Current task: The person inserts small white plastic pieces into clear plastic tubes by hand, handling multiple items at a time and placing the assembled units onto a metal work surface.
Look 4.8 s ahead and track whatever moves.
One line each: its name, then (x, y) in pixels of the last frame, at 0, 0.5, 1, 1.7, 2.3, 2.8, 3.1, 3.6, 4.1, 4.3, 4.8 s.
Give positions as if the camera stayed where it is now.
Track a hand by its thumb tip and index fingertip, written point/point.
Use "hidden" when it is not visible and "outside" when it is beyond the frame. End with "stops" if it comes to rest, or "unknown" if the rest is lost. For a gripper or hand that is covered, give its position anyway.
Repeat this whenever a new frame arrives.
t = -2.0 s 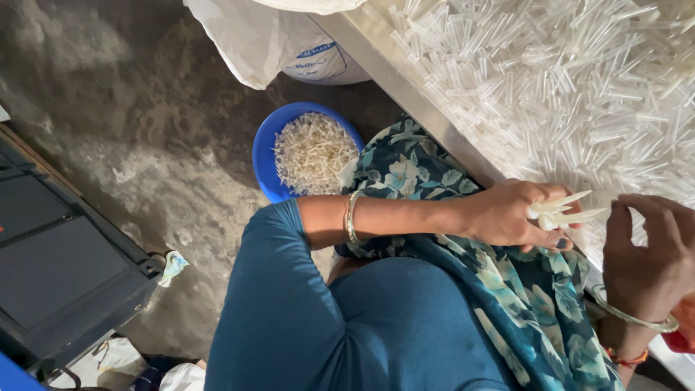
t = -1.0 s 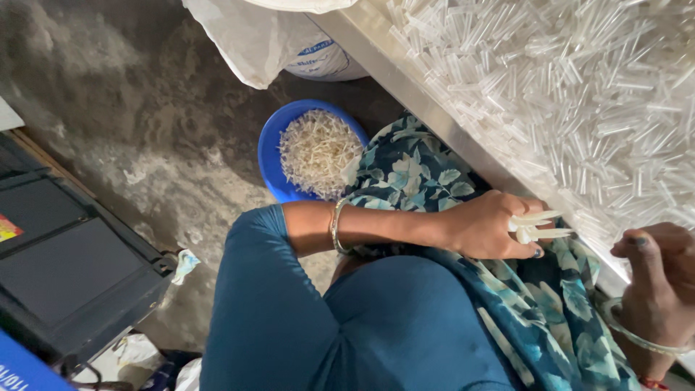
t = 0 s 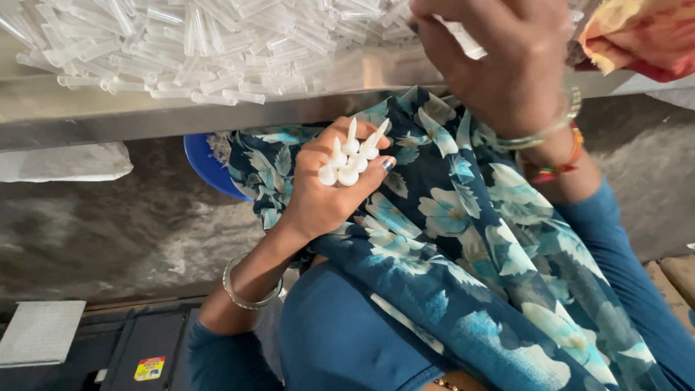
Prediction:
bunch of white plastic pins: (349, 160) (356, 169) (357, 170) (352, 164) (358, 185) (355, 182) (358, 185) (375, 189) (364, 174) (366, 175) (378, 183)
clear plastic tube: hidden (401, 135) (398, 145) (394, 138) (397, 167) (394, 164) (395, 167) (399, 179) (401, 154) (400, 156) (398, 150)
clear plastic tube: hidden hidden hidden hidden hidden hidden (391, 146) (379, 164) (380, 144) (376, 147) (373, 140)
left hand: (388, 166)/(380, 152) (394, 174)/(386, 137) (391, 177)/(382, 113) (386, 171)/(379, 106) (392, 189)/(388, 149) (389, 187)/(389, 162) (390, 187)/(393, 153) (392, 191)/(386, 122) (391, 183)/(384, 116) (391, 181)/(381, 113) (389, 186)/(388, 126)
right hand: (436, 27)/(436, 15) (432, 129)/(432, 115) (430, 127)/(424, 121) (427, 137)/(422, 118) (399, 148)/(387, 118) (384, 74)/(381, 56) (419, 147)/(410, 132) (404, 168)/(396, 155) (406, 56)/(404, 46) (429, 129)/(421, 119) (408, 175)/(401, 163)

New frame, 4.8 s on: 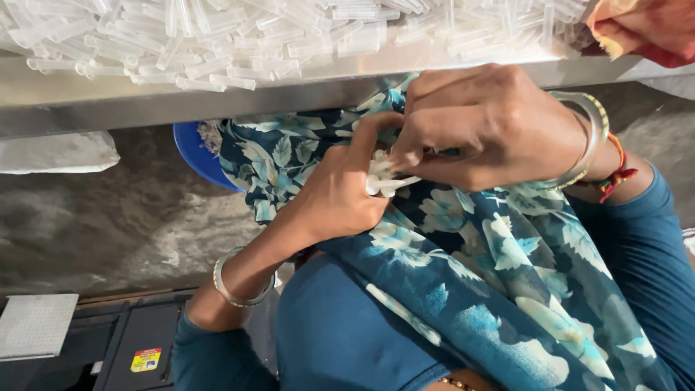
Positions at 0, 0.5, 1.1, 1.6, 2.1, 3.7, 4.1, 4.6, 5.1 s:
bunch of white plastic pins: (382, 177) (361, 159) (369, 160) (370, 156) (373, 154) hidden hidden hidden hidden
clear plastic tube: (377, 132) (374, 125) (386, 126) (384, 121) (387, 121) hidden hidden hidden hidden
left hand: (393, 179)/(394, 117) (392, 170)/(386, 108) (390, 170)/(387, 101) (390, 165)/(384, 105) (392, 164)/(388, 108) outside (35, 293)/outside (130, 169)/outside outside
right hand: (413, 170)/(405, 158) (444, 4)/outside (415, 171)/(413, 137) (433, 157)/(424, 124) (440, 75)/(429, 65) (391, 103)/(393, 83) (126, 92)/(85, 73) unknown

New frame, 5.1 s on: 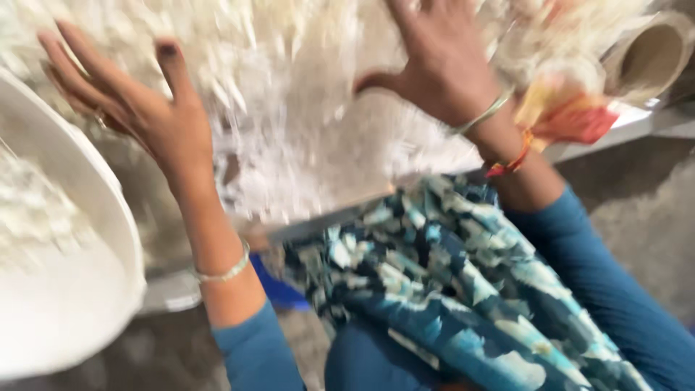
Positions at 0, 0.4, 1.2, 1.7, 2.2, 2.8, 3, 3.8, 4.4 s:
left hand: (181, 70)/(75, 51) (223, 21)/outside (318, 48)/outside (365, 95)/(328, 10) (386, 145)/(360, 24) (336, 143)/(312, 36) (338, 107)/(319, 8) (279, 166)/(254, 133) (299, 183)/(241, 166)
right hand: (361, 94)/outside (342, 104)/outside (316, 79)/outside (345, 109)/(341, 2) (379, 152)/(377, 58) (378, 129)/(354, 20) (361, 100)/outside (401, 86)/(399, 47) (418, 47)/(437, 22)

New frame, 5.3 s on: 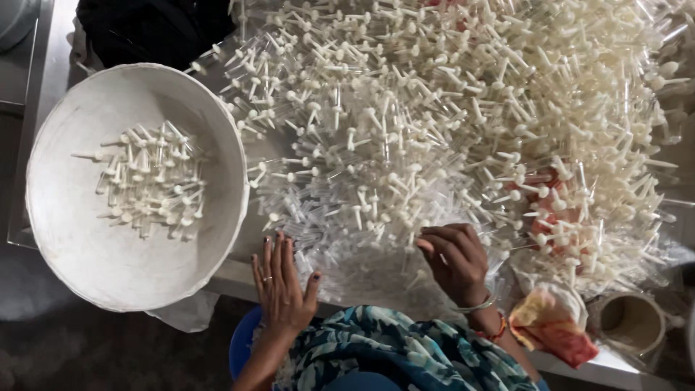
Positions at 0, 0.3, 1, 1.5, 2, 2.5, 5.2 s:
left hand: (316, 272)/(285, 237) (287, 268)/(260, 233) (286, 243)/(270, 216) (365, 234)/(361, 211) (398, 236)/(391, 220) (406, 230)/(407, 222) (394, 250)/(395, 225)
right hand: (416, 238)/(425, 234) (388, 230)/(395, 226) (453, 229)/(455, 221) (441, 238)/(440, 228) (429, 251)/(421, 239) (462, 262)/(458, 248) (458, 239)/(474, 223)

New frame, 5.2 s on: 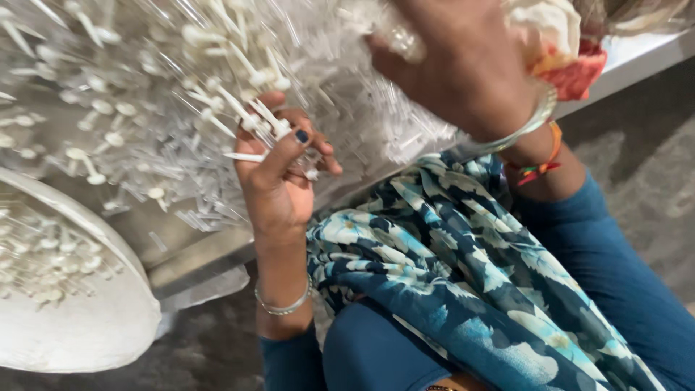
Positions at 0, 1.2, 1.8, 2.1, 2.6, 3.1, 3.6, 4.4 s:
bunch of white plastic pins: (264, 128) (303, 133) (333, 182) (338, 191) (364, 203) (381, 220) (361, 206) (369, 212)
clear plastic tube: hidden hidden hidden hidden (386, 150) (406, 206) (383, 185) (388, 194)
left hand: (299, 138)/(279, 98) (325, 137)/(329, 117) (359, 186)/(354, 164) (367, 201)/(366, 173) (389, 210)/(384, 191) (406, 222)/(388, 176) (393, 213)/(362, 161) (401, 215)/(368, 160)
right hand: (377, 47)/outside (382, 193)/(361, 133) (397, 143)/(373, 120) (389, 134)/(380, 113) (430, 145)/(407, 136) (424, 197)/(415, 186) (406, 115)/(396, 103) (410, 183)/(412, 166)

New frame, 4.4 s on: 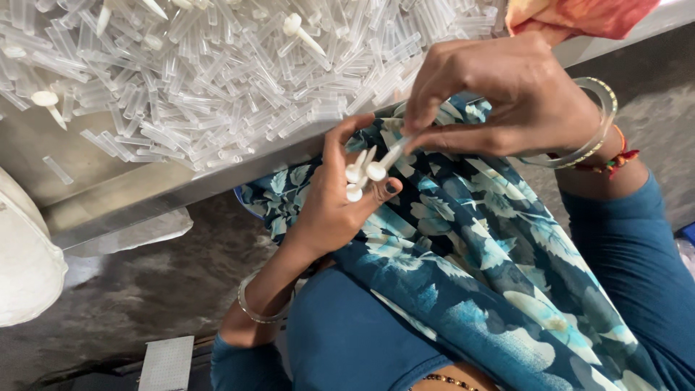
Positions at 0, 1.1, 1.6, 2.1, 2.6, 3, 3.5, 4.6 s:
bunch of white plastic pins: (362, 176) (366, 176) (378, 193) (363, 184) (361, 177) (364, 181) (376, 186) (375, 179)
clear plastic tube: (393, 154) (400, 158) (414, 181) (396, 170) (393, 164) (398, 166) (389, 188) hidden
clear plastic tube: hidden (381, 77) (385, 177) (375, 164) (373, 158) (371, 158) hidden hidden
left hand: (397, 183)/(365, 116) (398, 182)/(367, 118) (403, 201)/(368, 110) (395, 197)/(355, 112) (391, 191)/(349, 106) (397, 187)/(356, 100) (400, 190)/(363, 104) (393, 180)/(358, 104)
right hand: (421, 143)/(427, 122) (410, 53)/(400, 44) (413, 175)/(410, 164) (376, 75)/(362, 53) (397, 44)/(378, 26) (405, 149)/(394, 141) (390, 172)/(395, 153) (388, 197)/(382, 186)

